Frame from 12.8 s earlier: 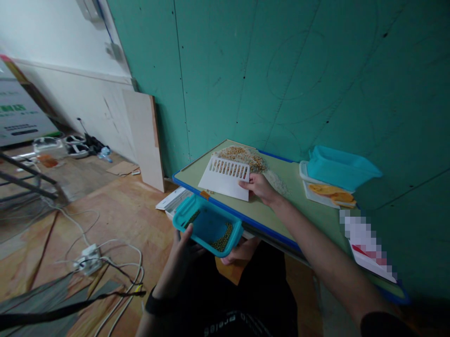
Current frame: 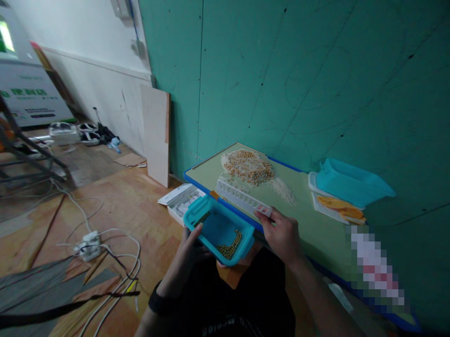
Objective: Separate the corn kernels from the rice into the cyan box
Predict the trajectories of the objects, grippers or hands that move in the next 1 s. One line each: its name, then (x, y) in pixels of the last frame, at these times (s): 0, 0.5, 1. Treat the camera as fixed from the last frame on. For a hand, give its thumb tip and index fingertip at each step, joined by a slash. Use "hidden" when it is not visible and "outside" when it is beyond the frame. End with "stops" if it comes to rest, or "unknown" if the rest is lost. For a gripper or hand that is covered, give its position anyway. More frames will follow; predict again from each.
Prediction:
white slotted plastic scraper: (243, 200) (244, 212) (253, 213)
right hand: (257, 211)/(254, 213) (264, 223)/(257, 224) (272, 224)/(266, 225)

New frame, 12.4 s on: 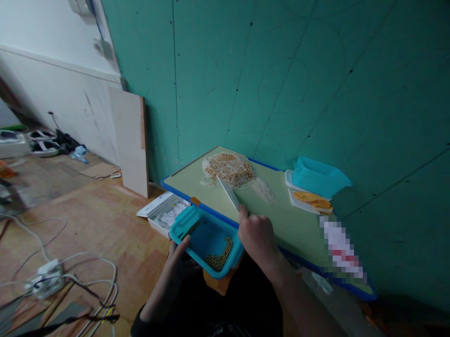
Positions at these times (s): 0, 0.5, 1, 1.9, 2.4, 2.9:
cyan box with clip handles: hidden (207, 241) (202, 237) (194, 230) stops
white slotted plastic scraper: (229, 194) (258, 194) (252, 189) (232, 176) (227, 171) (224, 173)
right hand: (248, 217)/(240, 209) (269, 212)/(267, 213) (262, 203)/(262, 208) (240, 185)/(240, 181) (235, 179)/(236, 177) (232, 180)/(234, 179)

